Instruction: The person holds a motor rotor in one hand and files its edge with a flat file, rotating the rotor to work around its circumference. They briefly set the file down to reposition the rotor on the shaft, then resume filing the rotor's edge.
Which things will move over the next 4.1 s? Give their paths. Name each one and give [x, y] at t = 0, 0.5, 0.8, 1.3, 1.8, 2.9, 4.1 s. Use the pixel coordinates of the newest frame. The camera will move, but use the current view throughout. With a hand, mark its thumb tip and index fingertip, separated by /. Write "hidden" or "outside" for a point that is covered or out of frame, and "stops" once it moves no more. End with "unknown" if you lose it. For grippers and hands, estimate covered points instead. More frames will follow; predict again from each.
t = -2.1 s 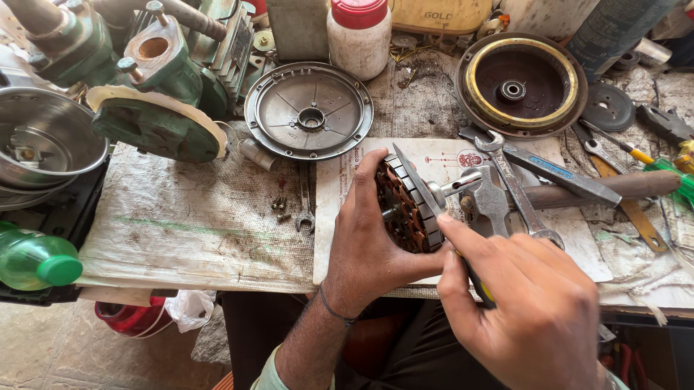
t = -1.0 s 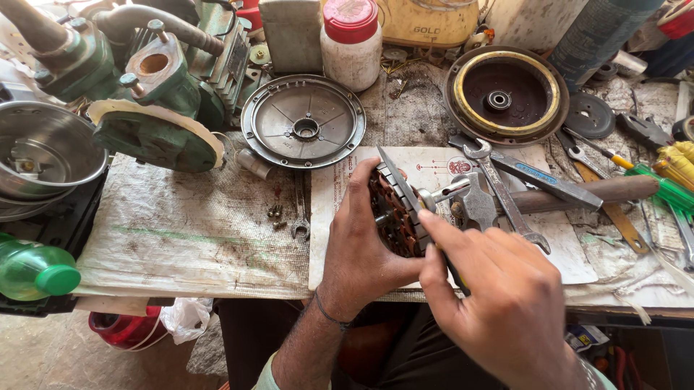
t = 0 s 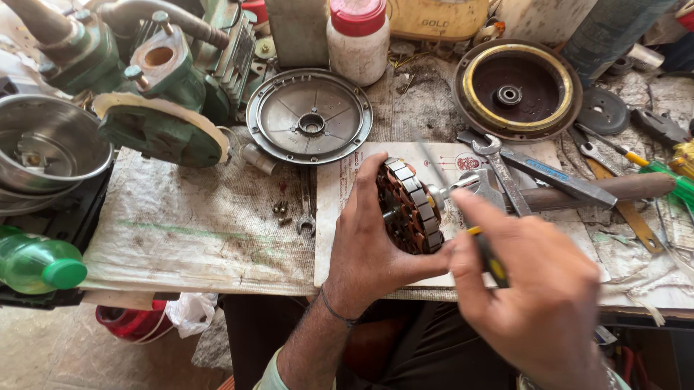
flat file with black and yellow handle: [457, 202] [431, 201] [436, 210] [430, 207] [435, 211] [440, 215] [468, 195]
right hand: [461, 234]/[465, 192] [456, 242]/[449, 209] [450, 244]/[446, 209] [438, 246]/[438, 214] [441, 235]/[438, 203] [455, 245]/[454, 216] [482, 236]/[488, 200]

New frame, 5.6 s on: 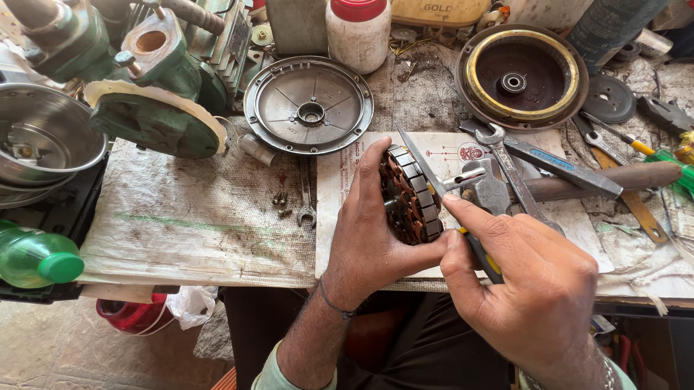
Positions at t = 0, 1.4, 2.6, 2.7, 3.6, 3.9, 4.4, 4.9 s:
flat file with black and yellow handle: [442, 194] [433, 185] [435, 185] [443, 196] [459, 200] [439, 197] [426, 192] [442, 195]
left hand: [455, 240]/[382, 135] [451, 239]/[386, 133] [453, 237]/[386, 133] [454, 243]/[383, 135] [450, 235]/[370, 132] [453, 235]/[366, 132] [444, 230]/[364, 128] [451, 228]/[373, 127]
right hand: [455, 235]/[454, 194] [445, 224]/[442, 189] [445, 218]/[447, 185] [451, 223]/[451, 191] [473, 234]/[478, 199] [452, 230]/[452, 193] [434, 225]/[432, 189] [454, 225]/[455, 189]

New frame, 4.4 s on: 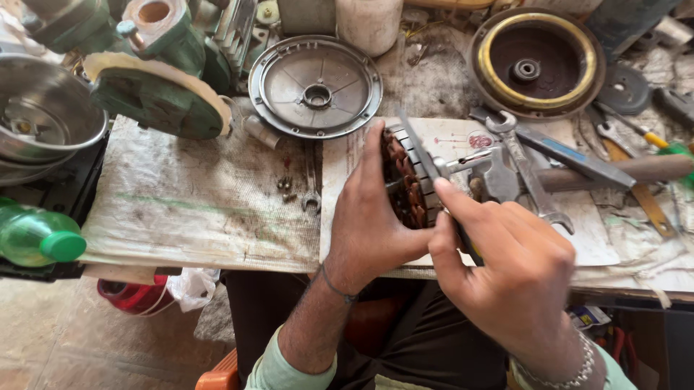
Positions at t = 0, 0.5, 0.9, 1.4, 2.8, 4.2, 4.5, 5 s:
flat file with black and yellow handle: [436, 179] [452, 182] [442, 175] [459, 178] [441, 184] [438, 181] [440, 182] [449, 188]
left hand: [450, 219]/[372, 113] [458, 217]/[382, 112] [456, 222]/[390, 119] [459, 228]/[381, 114] [453, 228]/[391, 118] [452, 226]/[383, 116] stops
right hand: [442, 213]/[442, 176] [462, 214]/[466, 176] [452, 212]/[455, 175] [468, 216]/[473, 178] [449, 216]/[449, 185] [447, 219]/[444, 186] [449, 218]/[445, 184] [466, 227]/[462, 193]

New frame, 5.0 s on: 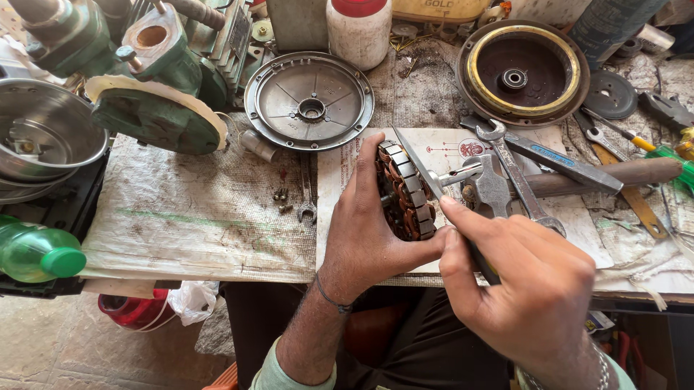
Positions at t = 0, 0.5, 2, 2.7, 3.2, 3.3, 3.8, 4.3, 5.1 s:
flat file with black and yellow handle: [440, 197] [429, 188] [436, 197] [431, 183] [445, 191] [440, 190] [427, 191] stops
right hand: [458, 235]/[452, 201] [442, 226]/[439, 192] [448, 227]/[445, 194] [442, 217]/[437, 188] [456, 226]/[460, 189] [452, 227]/[455, 190] [440, 225]/[438, 193] [443, 233]/[437, 200] [440, 228]/[438, 196]

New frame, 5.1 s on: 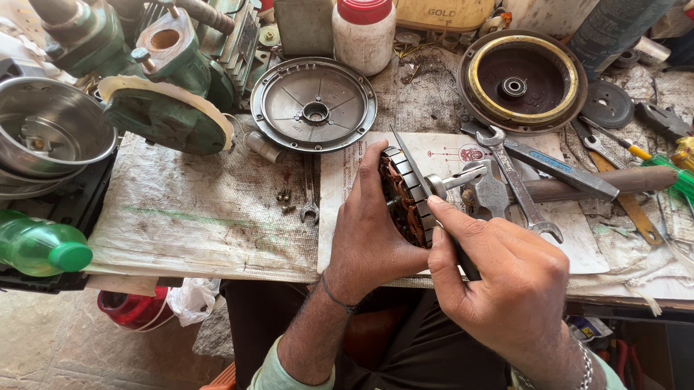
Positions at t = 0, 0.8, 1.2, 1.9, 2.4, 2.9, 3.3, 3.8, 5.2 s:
flat file with black and yellow handle: [429, 196] [440, 193] [445, 191] [431, 194] [434, 201] [471, 193] [475, 164] [465, 177] [458, 180]
left hand: [450, 240]/[378, 136] [456, 240]/[379, 136] [462, 240]/[381, 135] [452, 238]/[377, 134] [452, 239]/[375, 135] [461, 244]/[384, 134] [455, 248]/[393, 146] [426, 247]/[421, 176] [412, 215]/[422, 194]
right hand: [441, 231]/[439, 200] [452, 227]/[452, 190] [453, 221]/[458, 187] [441, 229]/[439, 199] [443, 229]/[439, 199] [465, 212]/[457, 179] [425, 216]/[450, 189] [431, 219]/[443, 196] [431, 228]/[441, 205]

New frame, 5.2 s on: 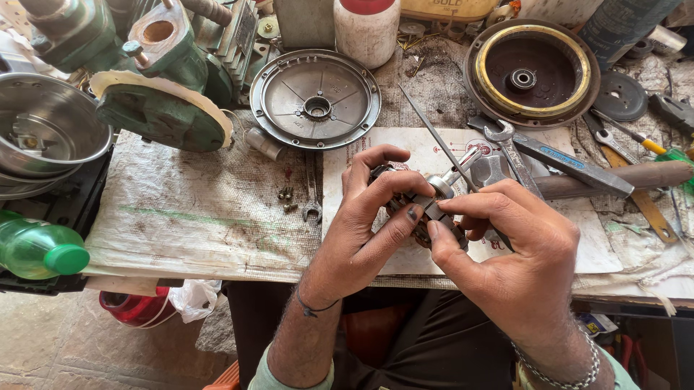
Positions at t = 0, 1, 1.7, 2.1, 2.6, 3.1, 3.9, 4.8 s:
flat file with black and yellow handle: [465, 177] [464, 178] [469, 165] [480, 160] [473, 162] [469, 162] [475, 186] [442, 195]
left hand: [416, 213]/[427, 191] [426, 212]/[432, 192] [458, 267]/[408, 141] [464, 259]/[419, 144] [450, 260]/[414, 142] [452, 261]/[412, 137] [455, 257]/[386, 133] [455, 253]/[379, 132]
right hand: [437, 226]/[447, 202] [437, 228]/[446, 205] [445, 209]/[456, 195] [445, 199]/[461, 187] [436, 202]/[455, 185] [433, 204]/[453, 186] [484, 219]/[500, 185] [456, 235]/[453, 197]

